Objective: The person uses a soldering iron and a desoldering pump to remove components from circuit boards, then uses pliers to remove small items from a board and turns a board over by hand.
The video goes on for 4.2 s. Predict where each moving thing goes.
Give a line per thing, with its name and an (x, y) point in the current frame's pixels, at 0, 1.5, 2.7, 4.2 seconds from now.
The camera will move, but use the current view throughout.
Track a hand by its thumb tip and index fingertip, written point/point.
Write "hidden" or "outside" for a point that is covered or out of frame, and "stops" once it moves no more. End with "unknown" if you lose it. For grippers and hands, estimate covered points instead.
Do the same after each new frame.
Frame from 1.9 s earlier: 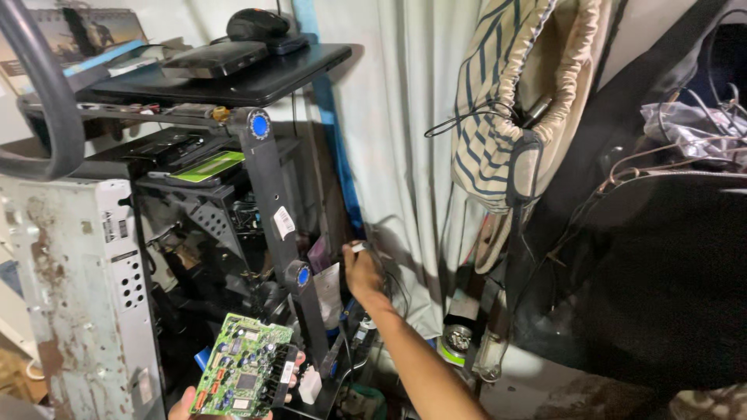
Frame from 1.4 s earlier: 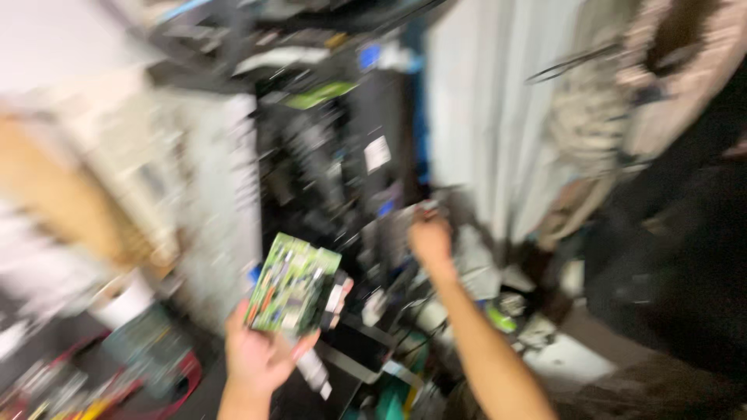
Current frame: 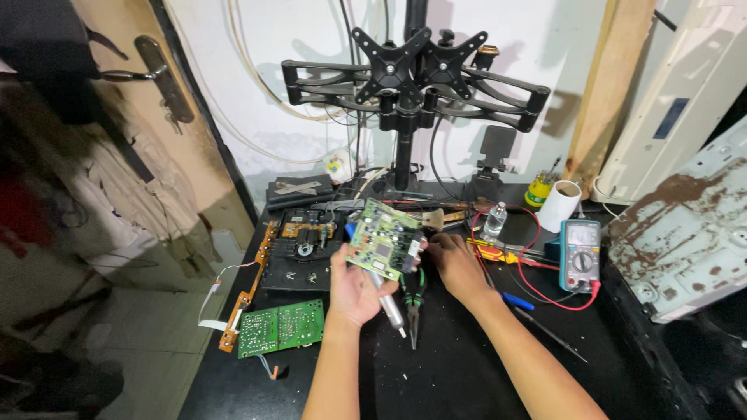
green circuit board with connector jacks: (386, 239) (363, 281) (377, 284) (365, 280)
blue and silver desoldering pump: (378, 282) (334, 304) (342, 303) (342, 270)
left hand: (341, 240)/(381, 233) (332, 282)/(356, 263) (348, 286)/(365, 266) (327, 263)/(348, 276)
right hand: (435, 260)/(427, 247) (394, 263)/(396, 257) (401, 270)/(403, 263) (384, 277)/(400, 278)

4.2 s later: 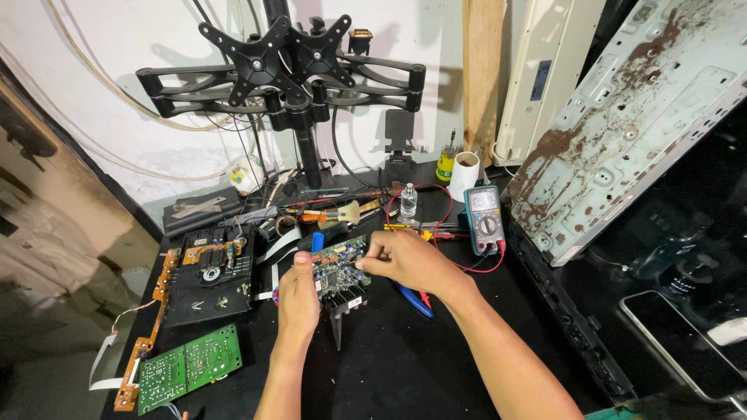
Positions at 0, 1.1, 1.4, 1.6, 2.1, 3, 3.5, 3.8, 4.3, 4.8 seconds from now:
green circuit board with connector jacks: (338, 271) (332, 264) (332, 289) (330, 294) (332, 301) (332, 301) (332, 301) (332, 301) (338, 286) (315, 276)
blue and silver desoldering pump: (317, 262) (307, 294) (300, 319) (297, 316) (288, 283) (307, 292) (307, 292) (308, 285) (328, 291) (283, 299)
tiny electronic component: hidden (362, 247) (363, 234) (361, 232) (353, 231) (326, 262) (332, 270) (352, 259) (358, 249) (361, 239)
left hand: (300, 256)/(325, 268) (292, 247)/(326, 252) (310, 257)/(324, 284) (311, 261)/(314, 293) (310, 272)/(284, 279) (329, 266)/(325, 262) (326, 271)/(328, 259) (344, 290)/(317, 275) (347, 303)/(330, 283) (309, 272)/(311, 266)
right hand: (359, 266)/(376, 266) (367, 249)/(385, 257) (371, 242)/(365, 235) (370, 241)/(364, 233) (364, 242)/(357, 232) (338, 275)/(330, 263) (341, 274)/(340, 274) (355, 262)/(364, 270) (363, 254)/(366, 258) (364, 246)/(366, 252)

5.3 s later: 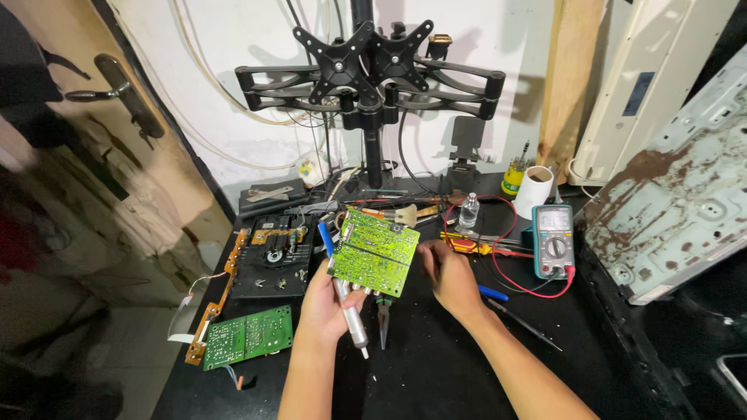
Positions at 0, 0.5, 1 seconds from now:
blue and silver desoldering pump: (343, 292) (346, 294) (359, 290)
left hand: (336, 255)/(347, 260) (337, 252)/(353, 257) (357, 250)/(371, 258)

